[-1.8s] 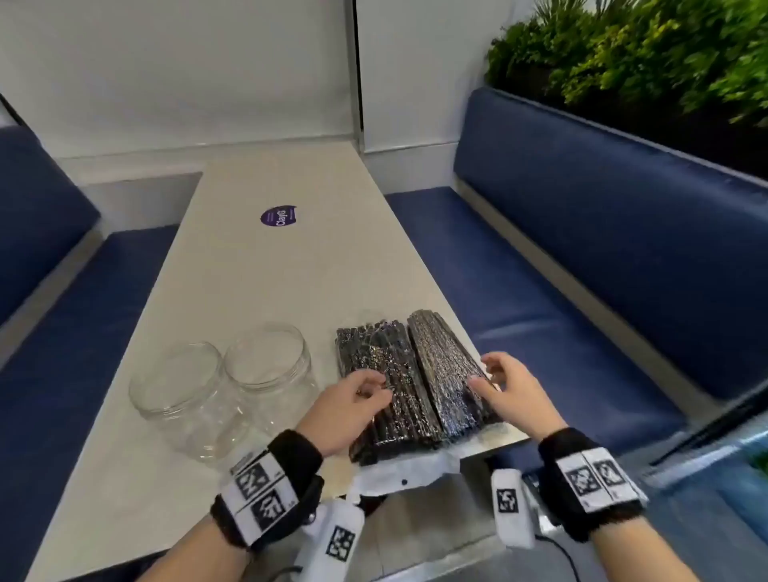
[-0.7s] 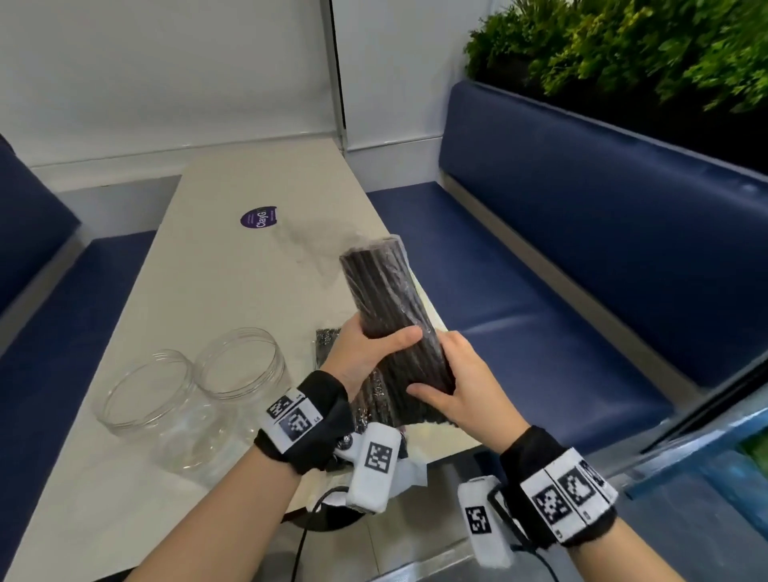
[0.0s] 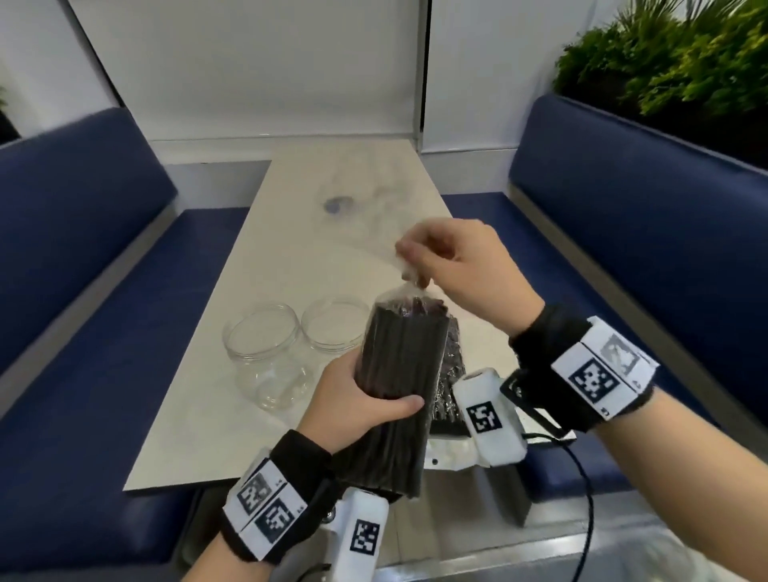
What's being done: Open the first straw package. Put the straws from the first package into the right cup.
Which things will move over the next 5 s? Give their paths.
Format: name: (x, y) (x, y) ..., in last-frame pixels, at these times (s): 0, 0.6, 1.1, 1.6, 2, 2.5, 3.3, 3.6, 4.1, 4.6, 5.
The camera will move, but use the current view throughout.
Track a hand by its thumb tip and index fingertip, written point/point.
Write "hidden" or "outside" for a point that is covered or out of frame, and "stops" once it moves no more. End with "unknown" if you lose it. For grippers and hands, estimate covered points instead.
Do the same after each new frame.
bundle of thin black straws: (395, 394) (343, 390) (342, 386) (348, 394) (339, 393) (332, 397) (313, 362) (316, 356) (320, 372) stops
plain clear plastic bag: (398, 324) (354, 310) (353, 309) (356, 327) (354, 311) (342, 321) (326, 265) (317, 257) (318, 301) (318, 328) (309, 358)
left hand: (420, 405)/(403, 365) (370, 393)/(349, 356) (368, 388)/(350, 352) (372, 400)/(353, 362) (364, 405)/(347, 367) (358, 401)/(338, 364) (342, 372)/(314, 338) (345, 375)/(316, 334) (335, 421)/(314, 378) (343, 378)/(315, 351) (342, 403)/(324, 374)
right hand: (398, 243)/(400, 264) (370, 229)/(365, 224) (374, 221)/(368, 212) (362, 259)/(367, 255) (357, 234)/(352, 244) (337, 273)/(348, 281) (396, 124)/(376, 141) (296, 351)/(312, 283) (305, 392)/(313, 353) (315, 416)/(320, 352) (290, 397)/(300, 347)

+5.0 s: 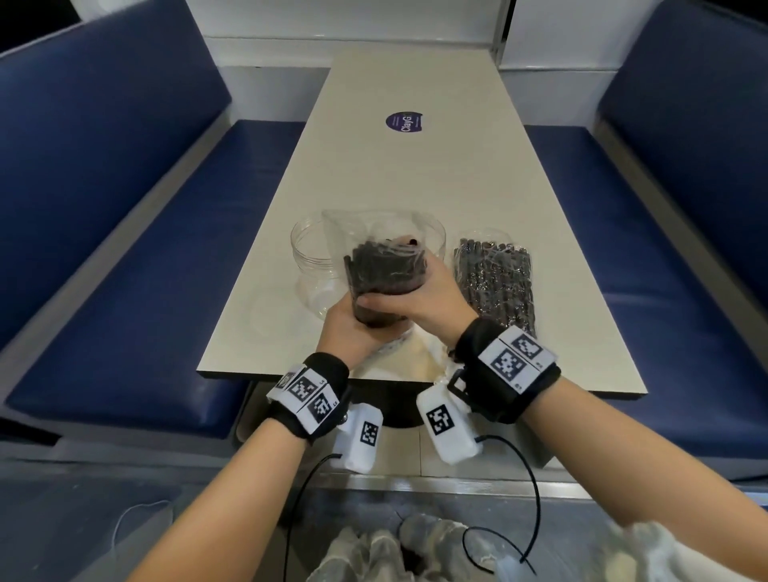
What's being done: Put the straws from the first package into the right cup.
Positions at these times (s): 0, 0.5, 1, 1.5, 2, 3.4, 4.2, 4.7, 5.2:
bundle of thin black straws: (385, 288) (377, 286) (386, 287) (382, 286) (367, 264) (356, 200) (386, 188) (402, 238) (431, 215)
plain clear plastic bag: (379, 270) (378, 300) (390, 337) (388, 343) (372, 330) (292, 148) (347, 116) (335, 57) (464, 65)
left hand: (405, 321)/(388, 290) (423, 290)/(376, 240) (405, 308)/(390, 277) (406, 318)/(393, 299) (401, 317)/(387, 277) (351, 197)/(353, 191) (389, 191)/(398, 171) (376, 164)/(405, 146) (426, 42)/(488, 17)
right hand: (361, 304)/(374, 255) (358, 297)/(363, 263) (365, 307)/(377, 243) (361, 318)/(366, 283) (342, 276)/(354, 253) (389, 268)/(440, 195) (386, 274)/(428, 214) (387, 270)/(430, 210) (417, 215)/(483, 143)

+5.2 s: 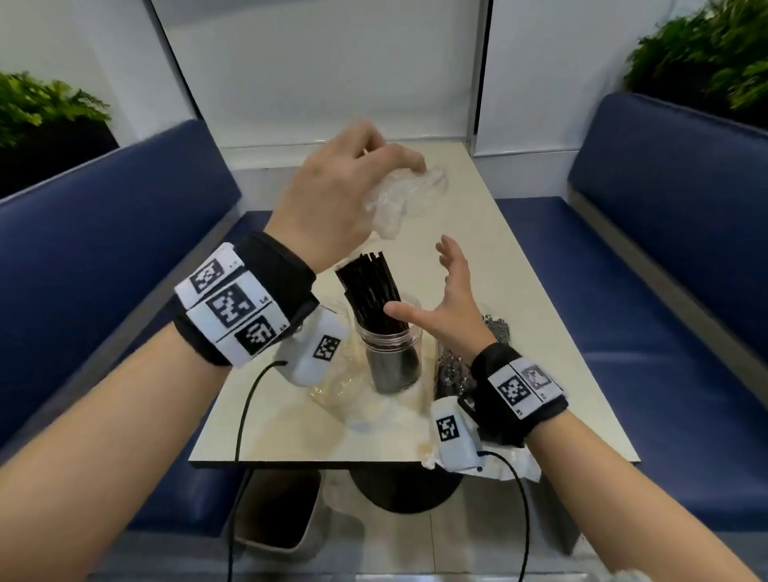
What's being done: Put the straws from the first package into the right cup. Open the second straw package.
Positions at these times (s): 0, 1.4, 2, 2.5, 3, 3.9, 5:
plain clear plastic bag: (402, 196) (543, 344) (498, 313) hidden hidden hidden hidden
bundle of thick black straws: (470, 360) (489, 376) (434, 322) (360, 339) (385, 357) (376, 367) (382, 369)
clear plastic bag with colored print: (470, 370) (488, 384) (435, 311) (359, 323) (387, 346) (378, 382) (382, 401)
left hand: (370, 184)/(416, 163) (506, 390)/(462, 393) (437, 364)/(409, 328) (364, 383)/(341, 346) (393, 408)/(362, 359) (351, 365)/(351, 364) (380, 394)/(363, 317)
right hand: (386, 304)/(441, 238) (546, 370)/(544, 350) (490, 335)/(493, 318) (442, 349)/(436, 326) (419, 335)/(434, 289) (402, 359)/(403, 357) (393, 374)/(392, 303)

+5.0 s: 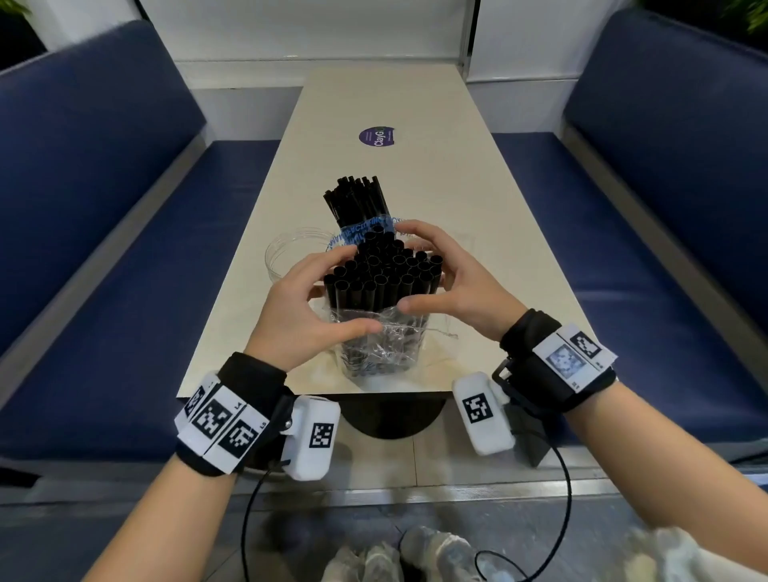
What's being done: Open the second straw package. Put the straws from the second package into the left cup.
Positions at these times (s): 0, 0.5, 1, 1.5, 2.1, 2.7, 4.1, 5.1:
bundle of thick black straws: (382, 300) (386, 307) (384, 300) (384, 301) (383, 299) (313, 285) (209, 275) (257, 213)
clear plastic bag with colored print: (382, 332) (385, 353) (382, 341) (382, 345) (384, 358) (332, 371) (146, 339) (184, 138)
left hand: (381, 325)/(360, 244) (394, 350)/(384, 257) (397, 329)/(374, 272) (403, 314)/(376, 275) (401, 344)/(375, 313) (348, 350)/(321, 311) (199, 332)/(194, 277) (234, 228)/(255, 210)
right hand: (394, 305)/(392, 228) (389, 329)/(375, 268) (391, 313)/(396, 267) (382, 294)/(385, 272) (382, 326)/(383, 301) (320, 324)/(318, 292) (267, 323)/(309, 236) (284, 335)/(342, 252)

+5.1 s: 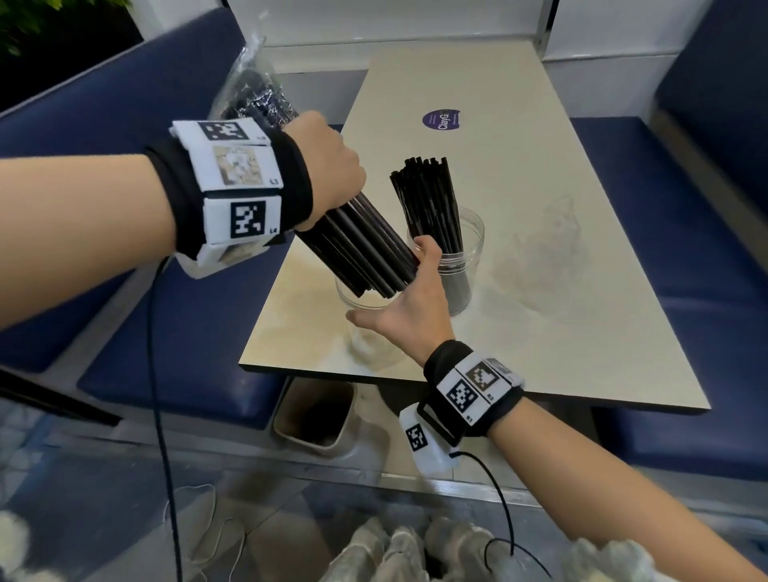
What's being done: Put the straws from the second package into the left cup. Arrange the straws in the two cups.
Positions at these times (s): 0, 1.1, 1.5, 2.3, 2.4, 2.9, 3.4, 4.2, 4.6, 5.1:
bundle of thin black straws: (436, 230) (436, 230) (436, 230) (436, 230) (436, 230) (436, 230) (436, 230) (436, 230) (450, 223) (448, 235)
bundle of thick black straws: (324, 192) (361, 201) (357, 218) (348, 238) stops
clear plastic bag with colored print: (264, 114) (354, 123) (335, 143) (159, 105) (156, 125) (144, 142) (667, 101) (523, 225) (533, 218) (564, 203)
clear plastic cup: (452, 262) (452, 262) (452, 262) (452, 262) (452, 262) (452, 262) (452, 262) (448, 255) (446, 266) (443, 291)
left hand: (303, 205)/(324, 188) (387, 238)/(404, 206) (365, 234)/(397, 222) (286, 149)/(293, 104) (276, 153)/(273, 109) (232, 162)/(183, 113) (344, 195)/(360, 197) (486, 282)/(403, 235) (480, 279)/(408, 236) (479, 298)/(409, 246)
right hand: (343, 314)/(405, 235) (345, 307)/(394, 251) (345, 315)/(391, 248) (316, 290)/(373, 230) (318, 279)/(375, 217) (300, 322)/(356, 209) (585, 229)/(685, 185) (525, 260)/(530, 263) (512, 250)/(513, 239) (413, 249)/(453, 150)

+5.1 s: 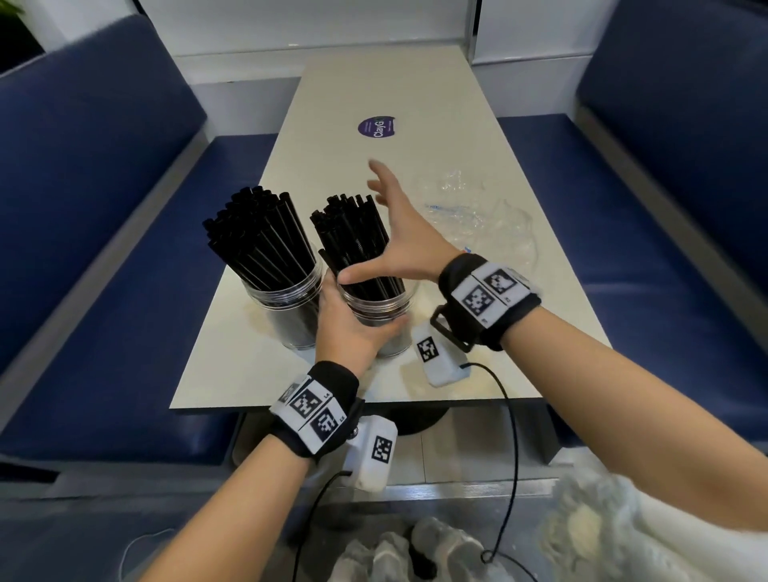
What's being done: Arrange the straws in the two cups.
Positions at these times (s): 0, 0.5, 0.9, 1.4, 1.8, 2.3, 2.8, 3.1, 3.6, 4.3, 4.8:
bundle of thin black straws: (362, 262) (357, 269) (390, 251) (393, 263) (387, 267) (388, 269) (386, 270) stops
left hand: (413, 314)/(340, 266) (389, 294)/(351, 260) (406, 320)/(341, 264) stops
right hand: (336, 274)/(370, 168) (322, 233)/(317, 207) (386, 198)/(387, 181) (367, 224)/(374, 159) (345, 230)/(358, 197) (374, 216)/(388, 211) (394, 204)/(394, 212) (397, 207)/(394, 212) (394, 211)/(390, 216) (399, 212)/(400, 215) (402, 211)/(401, 221)

